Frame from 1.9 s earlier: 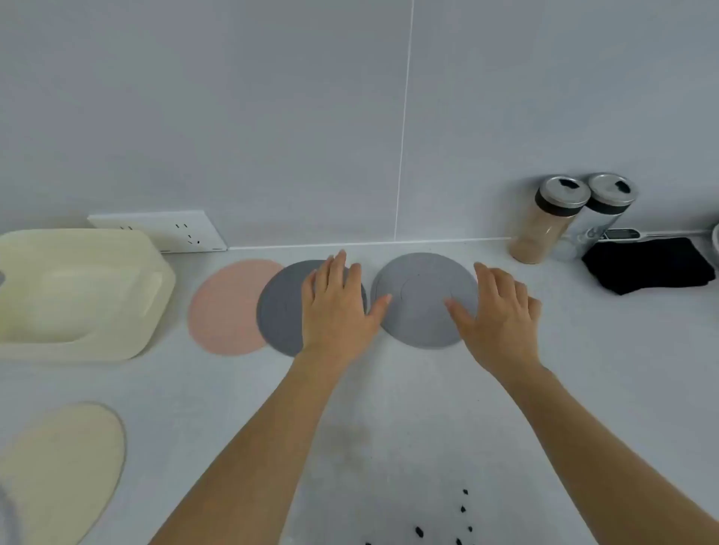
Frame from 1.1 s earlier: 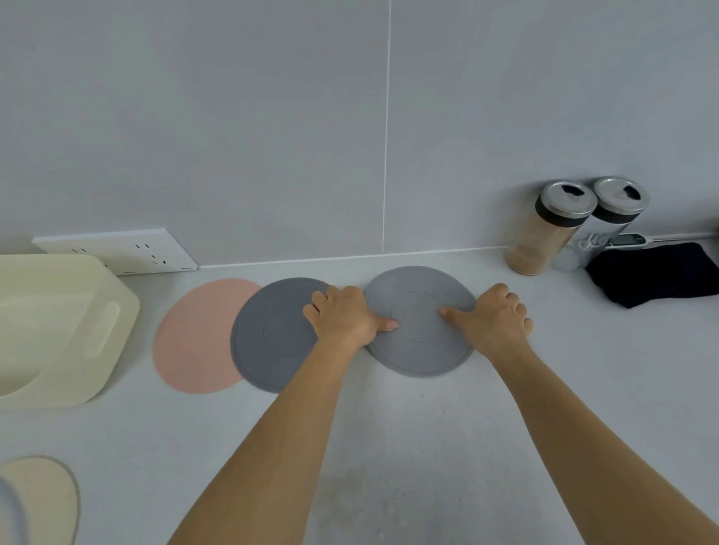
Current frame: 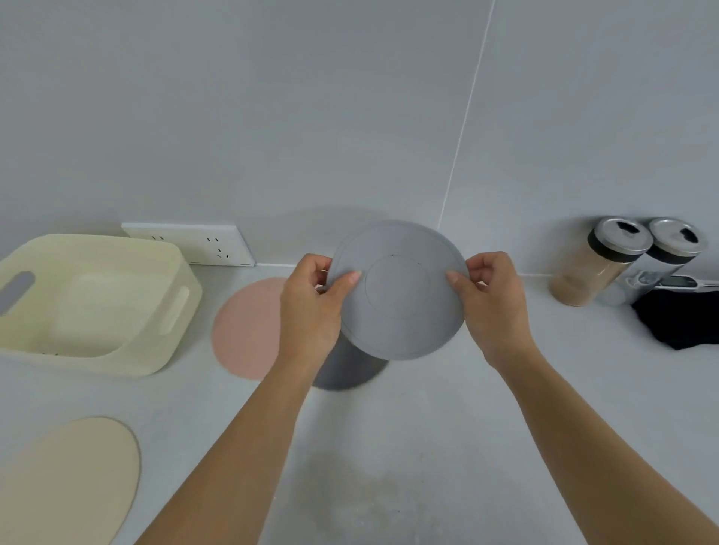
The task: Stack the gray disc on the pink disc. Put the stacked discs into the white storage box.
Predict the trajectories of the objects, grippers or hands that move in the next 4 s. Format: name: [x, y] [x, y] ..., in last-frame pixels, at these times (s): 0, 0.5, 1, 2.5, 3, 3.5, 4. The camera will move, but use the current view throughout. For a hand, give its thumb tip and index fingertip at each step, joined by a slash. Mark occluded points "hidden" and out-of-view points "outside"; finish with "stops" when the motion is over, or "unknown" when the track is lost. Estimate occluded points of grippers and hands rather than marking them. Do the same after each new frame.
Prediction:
light gray disc: [397, 290] [339, 321] [339, 333] [337, 325] [271, 297] [267, 322] [270, 326]
dark gray disc: [343, 360] [343, 360] [343, 360] [323, 385] [253, 360] hidden hidden
left hand: [356, 268]/[345, 270] [304, 301]/[290, 302] [306, 315]/[285, 314] [316, 321]/[299, 312] [248, 288]/[222, 283] [244, 314]/[219, 318] [256, 331]/[213, 327]
right hand: [451, 266]/[466, 262] [385, 292]/[393, 291] [381, 307]/[391, 306] [377, 306]/[378, 308] [315, 266]/[318, 264] [302, 291]/[311, 291] [284, 304]/[316, 294]

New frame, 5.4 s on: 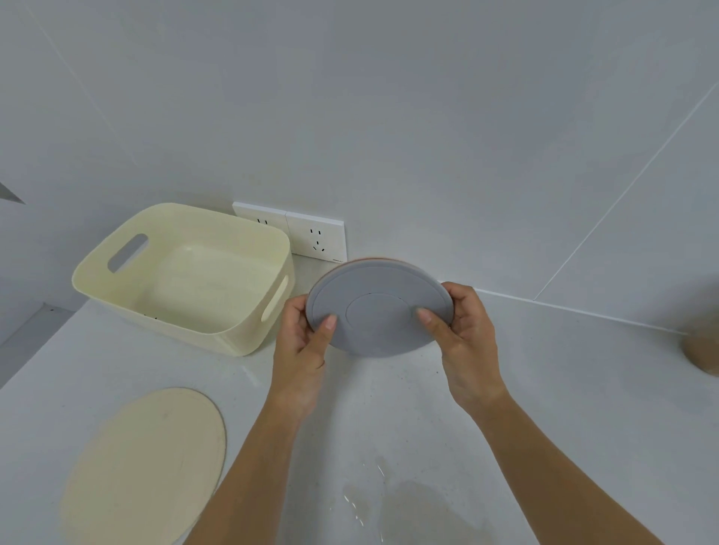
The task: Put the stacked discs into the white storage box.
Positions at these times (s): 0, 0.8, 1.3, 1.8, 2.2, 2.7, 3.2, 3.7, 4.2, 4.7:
light gray disc: [379, 308] [296, 373] [127, 464] [137, 473] [149, 467] [156, 462] [115, 481] [55, 522] outside outside
pink disc: [376, 260] hidden hidden hidden hidden hidden hidden [63, 433] hidden hidden
left hand: [337, 317]/[329, 300] [234, 368]/[227, 345] [56, 468]/[49, 446] [78, 473]/[76, 484] [115, 461]/[77, 489] [130, 463]/[75, 464] [82, 488]/[17, 495] outside/[17, 512] outside [40, 532]/[39, 514]
right hand: [414, 310]/[426, 292] [348, 341]/[356, 322] [192, 405]/[195, 390] [183, 423]/[199, 406] [190, 425]/[213, 407] [192, 421]/[216, 398] [166, 438]/[185, 399] [134, 485]/[137, 455] [168, 466]/[138, 433] [244, 468]/[217, 439]

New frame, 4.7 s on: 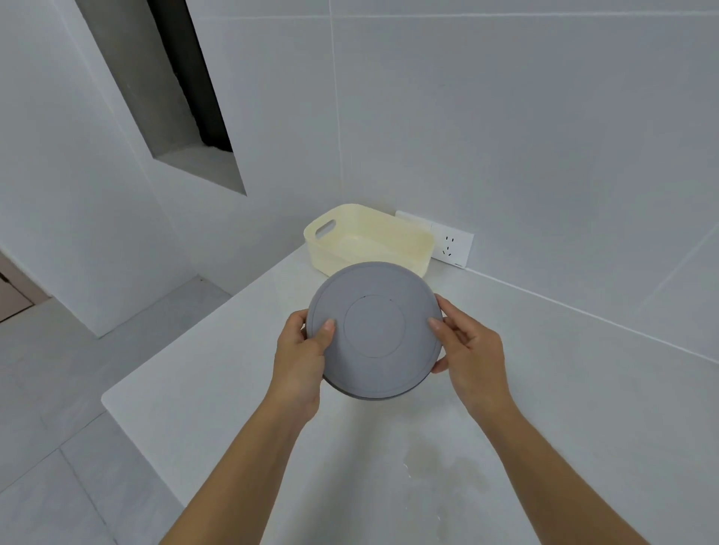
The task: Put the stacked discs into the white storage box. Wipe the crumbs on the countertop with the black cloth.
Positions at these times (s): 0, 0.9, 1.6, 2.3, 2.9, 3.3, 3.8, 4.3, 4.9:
light gray disc: [374, 328] [356, 222] [376, 239] [371, 261] [410, 265] stops
cream-white storage box: [368, 242] [368, 242] [368, 242] [368, 242] [368, 242] [361, 240] [405, 263] [409, 267] [409, 267]
left hand: [331, 319]/[331, 312] [316, 196]/[320, 198] [351, 212]/[352, 217] [349, 240]/[344, 244] [346, 204]/[344, 207] [320, 227]/[310, 234] [345, 232]/[337, 237] [362, 210]/[352, 210] [377, 251]/[380, 215]
right hand: [432, 317]/[435, 287] [392, 216]/[399, 199] [404, 236]/[406, 237] [401, 271]/[394, 267] [411, 243]/[408, 245] [429, 259]/[435, 266] [474, 268]/[479, 277] [457, 256]/[475, 252] [397, 264]/[436, 231]

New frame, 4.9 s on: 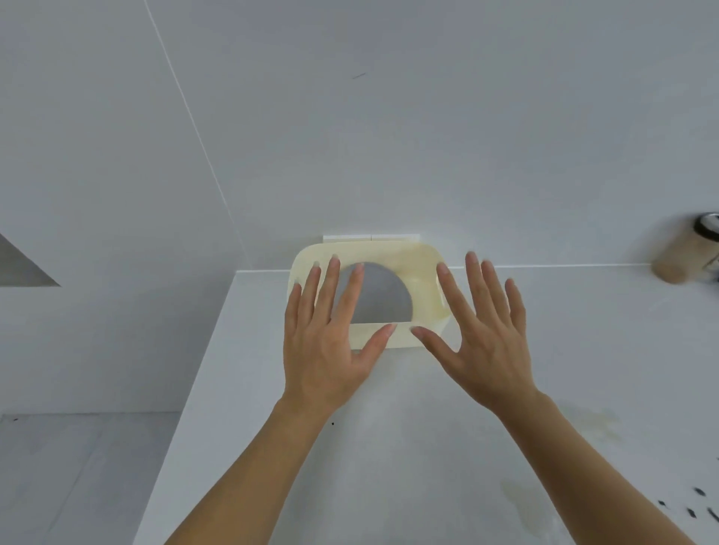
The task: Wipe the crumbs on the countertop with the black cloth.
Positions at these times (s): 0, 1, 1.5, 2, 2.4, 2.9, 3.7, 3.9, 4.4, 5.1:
left hand: [388, 317]/[356, 265] outside/[657, 311] outside outside outside outside outside outside outside outside
right hand: [417, 321]/[443, 262] outside outside outside outside outside outside outside outside outside

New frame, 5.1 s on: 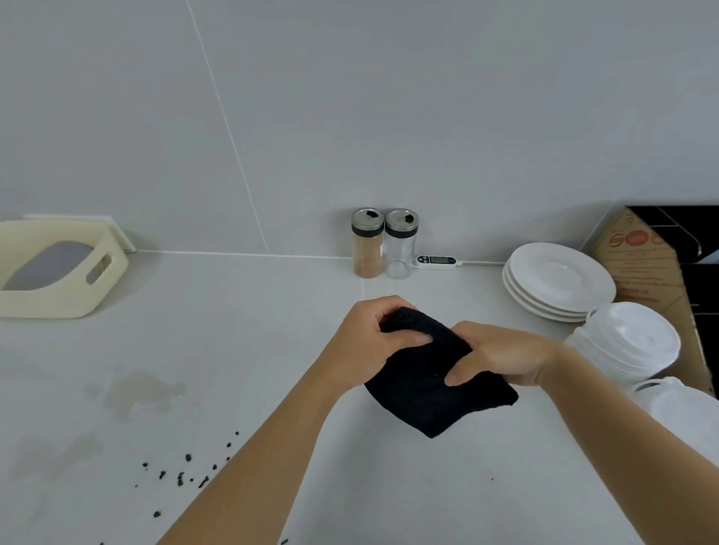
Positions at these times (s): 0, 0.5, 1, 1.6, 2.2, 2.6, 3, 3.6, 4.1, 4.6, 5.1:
black cloth: [436, 376] [336, 427] [224, 432] [268, 351] [206, 362] [122, 396] [32, 456] [87, 366] [70, 406] outside outside
left hand: [428, 334]/[425, 327] [344, 332]/[350, 333] [110, 378]/[123, 339] outside outside outside outside outside outside outside outside
right hand: [449, 383]/[429, 378] [352, 436]/[320, 399] [245, 406]/[227, 388] [245, 344]/[259, 342] [164, 374]/[186, 351] [77, 417]/[98, 384] outside/[8, 442] [80, 334]/[86, 337] [29, 434]/[55, 398] outside outside

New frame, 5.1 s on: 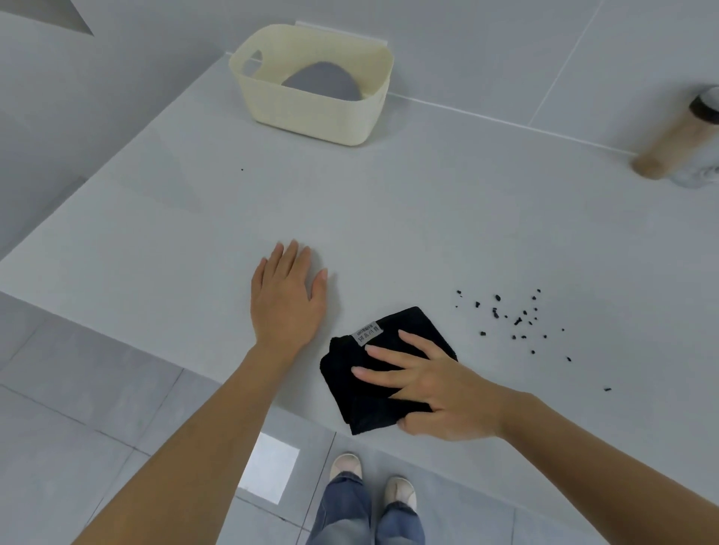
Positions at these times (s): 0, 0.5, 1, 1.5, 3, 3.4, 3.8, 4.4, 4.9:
black cloth: [385, 369] [441, 404] [463, 421] [542, 450] outside outside [653, 430] [611, 375] [602, 345]
left hand: [321, 269]/[302, 247] [363, 292]/[338, 265] [393, 308]/[361, 274] [431, 322]/[387, 282] [478, 376]/[416, 337] [483, 376]/[419, 336] [493, 379]/[424, 321] [429, 338]/[406, 305] [386, 317]/[367, 292]
right hand: [393, 413]/[389, 416] [454, 479]/[419, 447] [391, 437]/[402, 372] [470, 467]/[466, 404] outside outside [649, 384]/[649, 352] [646, 359]/[604, 373] [621, 309]/[602, 324]

